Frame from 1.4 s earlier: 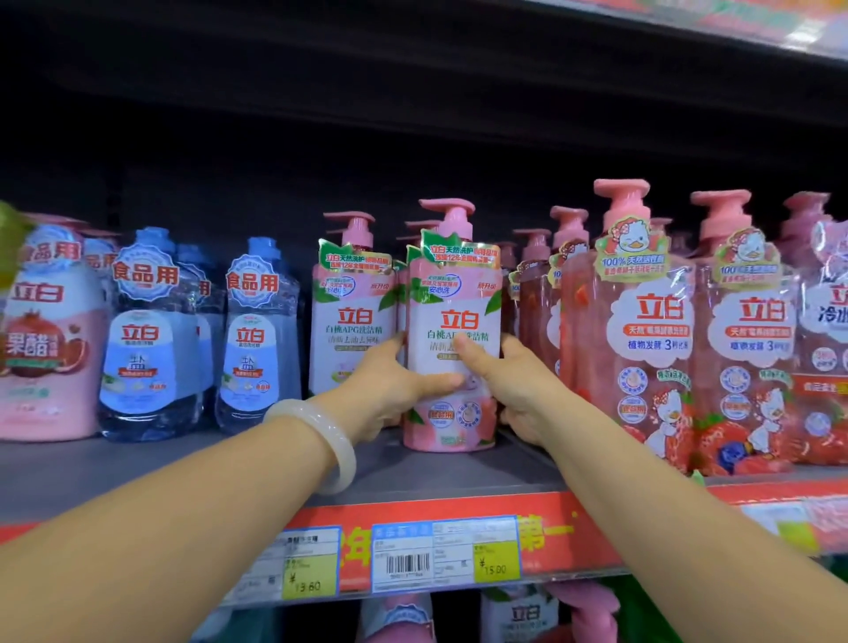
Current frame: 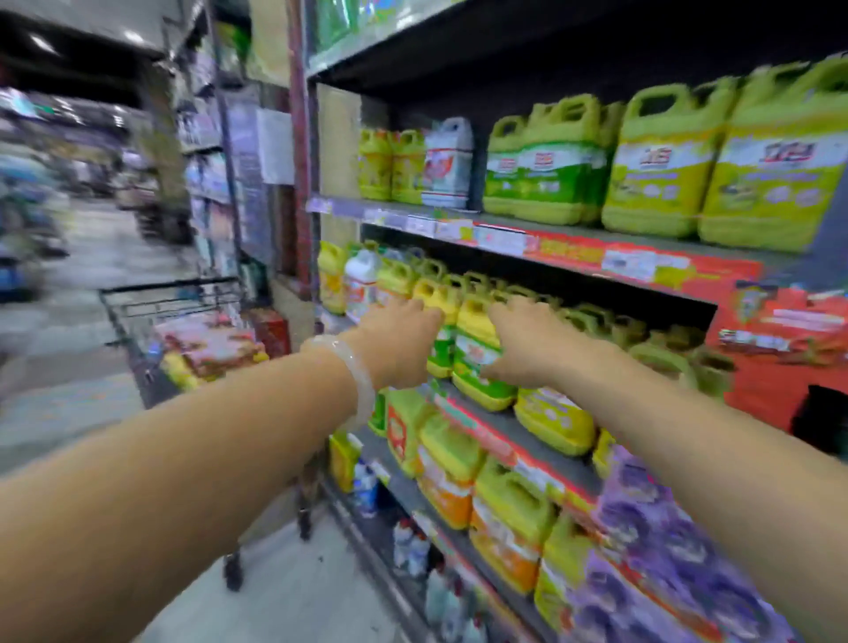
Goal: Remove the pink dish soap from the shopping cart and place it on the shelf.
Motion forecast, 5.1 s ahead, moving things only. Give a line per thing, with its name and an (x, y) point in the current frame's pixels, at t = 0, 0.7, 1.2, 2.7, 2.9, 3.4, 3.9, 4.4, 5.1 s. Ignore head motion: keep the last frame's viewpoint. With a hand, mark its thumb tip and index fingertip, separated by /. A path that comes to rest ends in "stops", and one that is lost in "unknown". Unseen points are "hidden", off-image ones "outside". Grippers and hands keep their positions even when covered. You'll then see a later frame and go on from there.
pink dish soap pump bottle: hidden (212, 338) (212, 338) (212, 338) (217, 341) (223, 346) (227, 356) (216, 351) (204, 331)
left hand: (427, 369)/(434, 317) (167, 372)/(173, 345) (186, 325)/(187, 310) (221, 354)/(216, 349) (220, 357)/(222, 357) (226, 356)/(223, 357) (224, 349)/(218, 354) (215, 341)/(214, 350) (197, 325)/(206, 319)
right hand: (473, 372)/(491, 325) (208, 366)/(223, 341) (216, 333)/(226, 314) (221, 355)/(228, 358) (222, 354)/(232, 360) (225, 356)/(234, 362) (227, 361)/(236, 367) (225, 357)/(233, 365) (214, 347)/(221, 351)

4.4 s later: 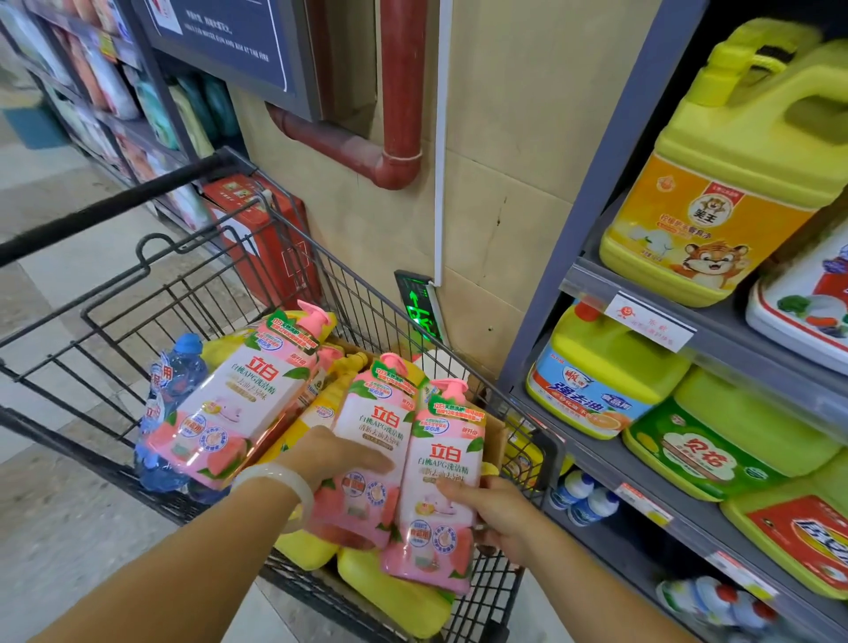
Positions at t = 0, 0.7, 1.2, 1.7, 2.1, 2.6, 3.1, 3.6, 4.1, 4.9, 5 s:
pink dish soap pump bottle: (370, 448) (335, 430) (374, 421) outside hidden hidden hidden hidden hidden hidden hidden
pink dish soap pump bottle: (439, 488) (401, 471) (409, 470) stops
left hand: (402, 471)/(369, 453) (351, 463)/(343, 410) (393, 455)/(388, 422) outside unknown
right hand: (432, 487)/(438, 482) (388, 467)/(406, 466) (435, 405)/(433, 416) outside unknown

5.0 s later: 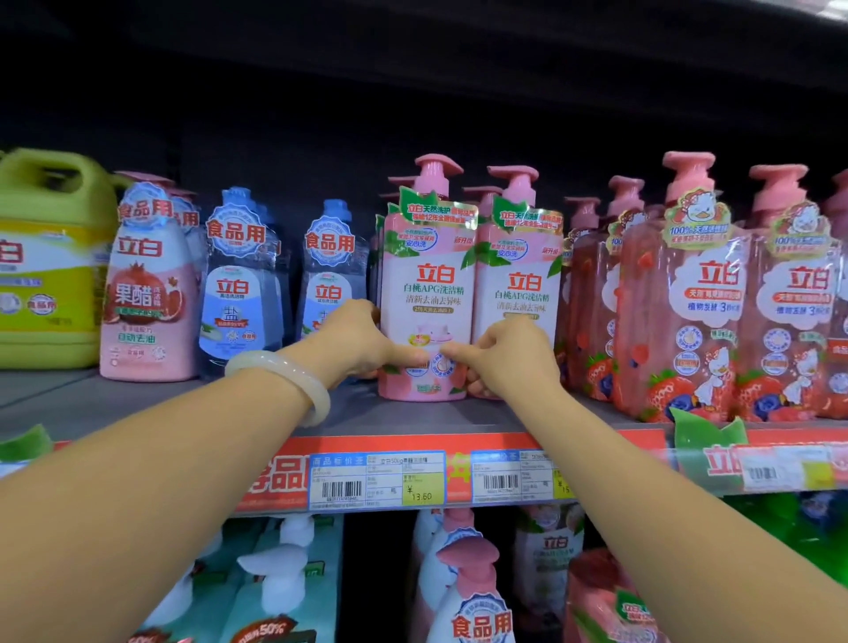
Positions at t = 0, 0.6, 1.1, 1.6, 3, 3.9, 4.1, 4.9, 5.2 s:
left hand: (433, 358)/(401, 333) (195, 360)/(189, 302) unknown
right hand: (436, 344)/(469, 376) (200, 366)/(216, 310) unknown

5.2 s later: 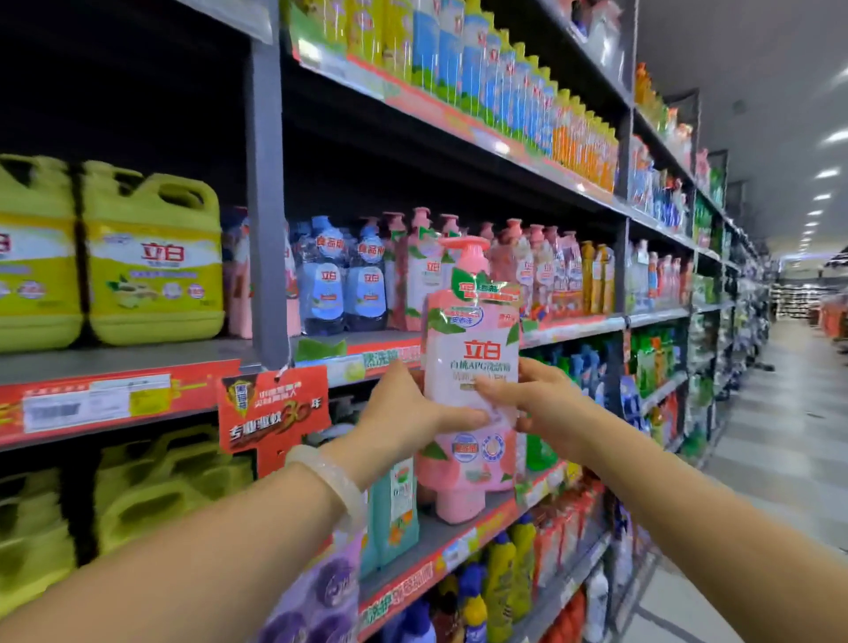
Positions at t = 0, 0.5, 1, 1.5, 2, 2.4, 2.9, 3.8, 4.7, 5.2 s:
pink dish soap pump bottle: (472, 382) (514, 248) (490, 277) (491, 278) (492, 277) (492, 285) stops
left hand: (493, 422)/(442, 382) (512, 276)/(498, 259) (503, 297)/(465, 285) (491, 298)/(464, 284) (496, 305)/(465, 291) (406, 345)/(388, 327) unknown
right hand: (472, 385)/(469, 370) (503, 258)/(498, 248) (481, 286)/(471, 279) (482, 284)/(473, 281) (483, 284)/(481, 280) (407, 337)/(392, 308) unknown

